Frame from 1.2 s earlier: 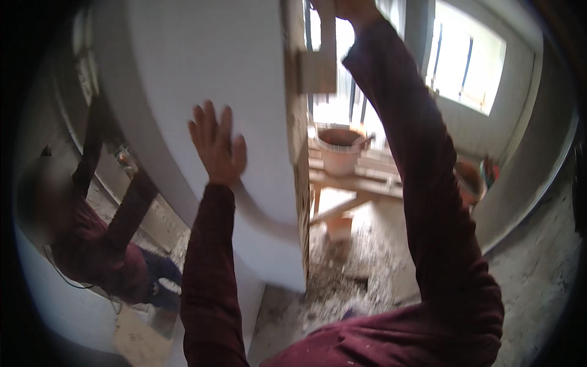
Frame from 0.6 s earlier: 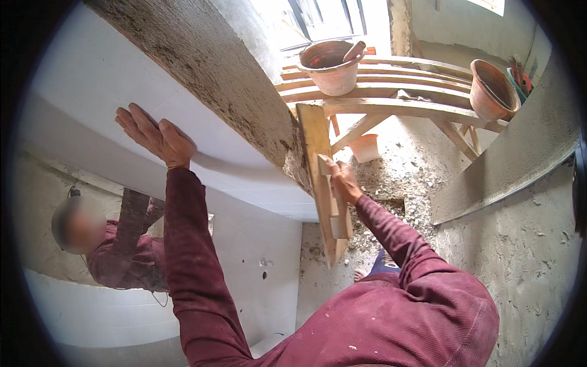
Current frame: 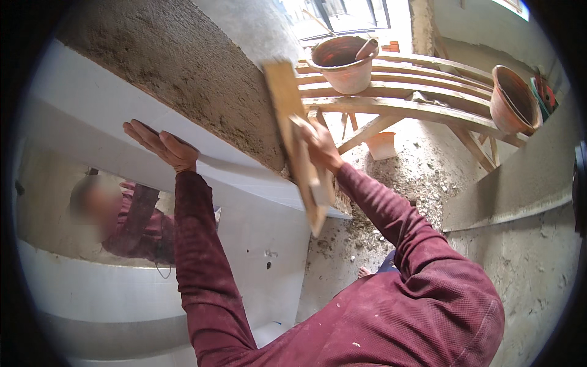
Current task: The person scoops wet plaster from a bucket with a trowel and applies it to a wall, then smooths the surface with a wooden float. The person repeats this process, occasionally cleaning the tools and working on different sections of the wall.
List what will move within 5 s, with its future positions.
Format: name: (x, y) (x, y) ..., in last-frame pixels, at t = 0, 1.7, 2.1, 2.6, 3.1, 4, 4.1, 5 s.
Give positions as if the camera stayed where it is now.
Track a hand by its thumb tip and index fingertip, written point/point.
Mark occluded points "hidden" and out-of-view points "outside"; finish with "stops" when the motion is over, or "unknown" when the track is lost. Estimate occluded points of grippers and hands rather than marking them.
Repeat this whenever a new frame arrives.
wooden plastering float: (298, 147) (239, 111) outside (263, 110) (344, 93) (435, 88) (436, 84) (338, 86)
metal trowel with wooden handle: (365, 50) (365, 50) (365, 50) (365, 50) (365, 50) (365, 50) (365, 50) (355, 58)
left hand: (163, 132)/(135, 118) (168, 131)/(138, 122) (172, 126)/(141, 117) (172, 125)/(143, 115) (170, 126)/(142, 113) (336, 120)/(331, 105) (363, 118)/(364, 109) (314, 72)/(309, 68)
right hand: (303, 127)/(299, 120) (266, 124)/(274, 114) unknown

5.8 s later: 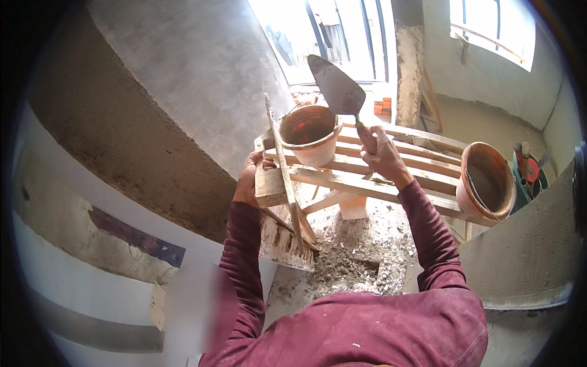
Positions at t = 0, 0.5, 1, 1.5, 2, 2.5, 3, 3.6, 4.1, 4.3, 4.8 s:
wooden plastering float: (280, 179) (283, 196) (276, 217) (276, 200) (300, 195) (270, 182) (343, 202) (421, 175) (418, 186) stops
metal trowel with wooden handle: (345, 99) (317, 151) (333, 101) (321, 89) (345, 79) (310, 124) (376, 127) (446, 137) (403, 166) (409, 161) (340, 260)
orange plaster bucket with wire handle: (310, 134) (310, 134) (310, 134) (310, 134) (310, 134) (310, 134) (310, 134) (310, 134) (306, 137) (313, 139) (301, 267)
left hand: (260, 151)/(265, 157) (265, 177)/(268, 183) (261, 220)/(268, 202) (259, 207)/(267, 198) (302, 204)/(289, 179) (288, 195)/(283, 170) (335, 205)/(335, 184) (411, 158)/(404, 157) (321, 142)/(318, 143) (319, 161)/(315, 161) (284, 284)/(283, 278)
right hand: (368, 149)/(370, 131) (364, 173)/(352, 158) (356, 138)/(356, 117) (357, 127)/(349, 104) (373, 109)/(370, 96) (362, 137)/(350, 123) (354, 82)/(352, 70) (459, 184)/(457, 176) (414, 224)/(422, 209) (418, 240)/(431, 210) (355, 286)/(349, 266)

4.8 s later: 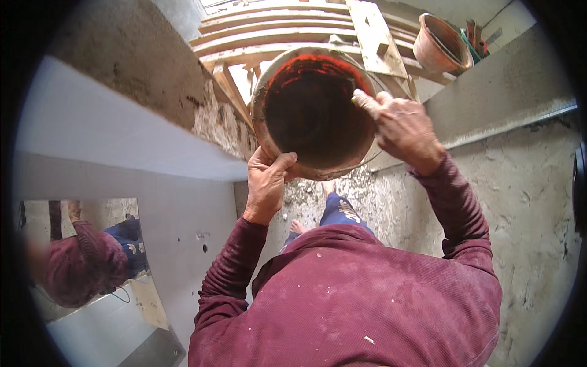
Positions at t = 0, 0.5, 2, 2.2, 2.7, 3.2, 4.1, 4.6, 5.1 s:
metal trowel with wooden handle: (353, 95) (303, 218) (317, 223) (321, 224) (313, 214) (310, 172) (264, 150) (258, 151) (285, 144)
orange plaster bucket with wire handle: (314, 112) (292, 202) (322, 213) (322, 207) (308, 195) (280, 197) (273, 209) (268, 216) (272, 211)
left hand: (291, 153)/(287, 146) (270, 227)/(268, 220) (291, 237)/(290, 233) (295, 232)/(294, 224) (285, 216)/(282, 212) (263, 211)/(263, 205) (251, 222)/(251, 215) (251, 223)/(251, 214) (245, 222)/(243, 219)
right hand: (383, 118)/(366, 97) (342, 227)/(324, 214) (350, 239)/(343, 233) (357, 246)/(345, 237) (347, 247)/(337, 229) (310, 218)/(310, 205) (254, 190)/(254, 184) (261, 172)/(260, 169) (262, 174)/(277, 159)

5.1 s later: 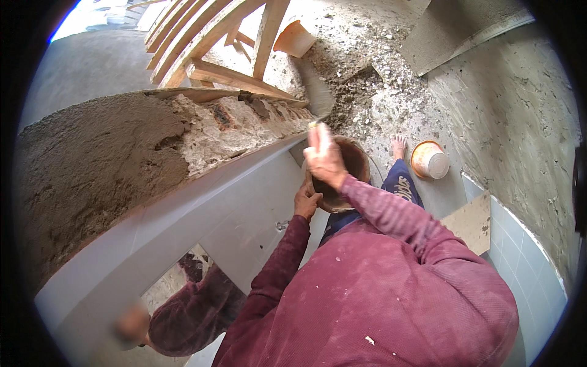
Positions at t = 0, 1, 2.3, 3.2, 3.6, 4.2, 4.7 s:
metal trowel with wooden handle: (317, 99) (399, 138) (441, 139) (400, 154) (373, 148) (328, 101) (267, 115)
orange plaster bucket with wire handle: (341, 172) (386, 135) (422, 146) (373, 144) (348, 137) (331, 151) (340, 150)
left hand: (319, 194)/(315, 193) (356, 158)/(354, 160) (406, 169)/(391, 174) (350, 180)/(351, 176) (325, 166)/(331, 166) (314, 174)/(317, 174) (314, 182)/(315, 176)
right hand: (310, 146)/(318, 120) (438, 155)/(421, 139) (453, 157)/(457, 153) (455, 179)/(432, 159) (424, 190)/(406, 166) (332, 190)/(335, 150) (279, 173)/(275, 161)

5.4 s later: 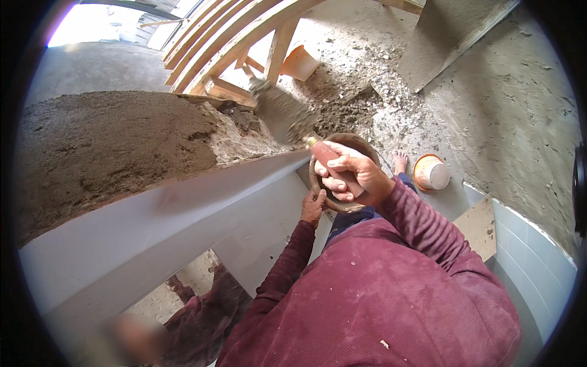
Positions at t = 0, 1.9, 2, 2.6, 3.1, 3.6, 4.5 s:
metal trowel with wooden handle: (289, 119) (270, 104) (273, 108) (257, 123) (257, 110) (260, 128) (285, 108)
orange plaster bucket with wire handle: (347, 170) (348, 175) (347, 175) (352, 172) (347, 176) (344, 190) (341, 187)
left hand: (327, 196)/(326, 189) (324, 199)/(324, 196) (324, 199)/(324, 197) (327, 192)/(325, 185) (329, 197)/(322, 184) (323, 200)/(324, 200) (323, 203)/(322, 202)
right hand: (334, 164)/(316, 147) (280, 161)/(283, 135) (281, 160)/(281, 138) (291, 175)/(284, 151) (280, 168)/(283, 136) (300, 128)/(283, 147) (300, 127)/(303, 129)

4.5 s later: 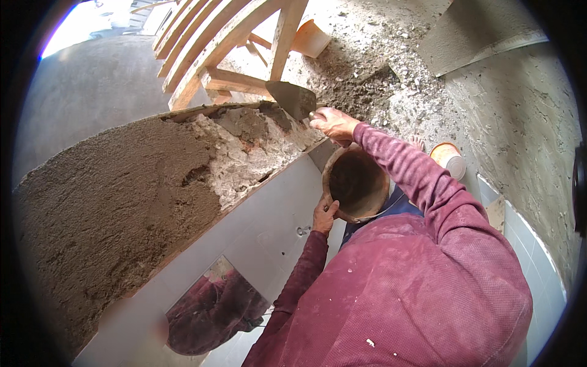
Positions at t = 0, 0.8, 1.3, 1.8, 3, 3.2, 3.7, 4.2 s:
metal trowel with wooden handle: (295, 101) (300, 117) (262, 143) (256, 106) (443, 153) (450, 104) (434, 58) (420, 70)
orange plaster bucket with wire handle: (356, 183) (362, 178) (360, 189) (360, 178) (370, 85) (366, 67) (357, 43) (356, 42)
left hand: (337, 201)/(335, 198) (340, 196)/(340, 194) (338, 197)/(337, 194) (340, 189)/(337, 189) (355, 104)/(355, 107) (351, 82)/(352, 82) (343, 56)/(345, 57) (339, 51)/(338, 51)
right hand: (313, 124)/(315, 124) (319, 149)/(323, 144) (304, 147)/(292, 173) (289, 150)/(281, 138) (461, 184)/(463, 179) (454, 117)/(456, 114) (438, 73)/(441, 72) (427, 87)/(428, 86)

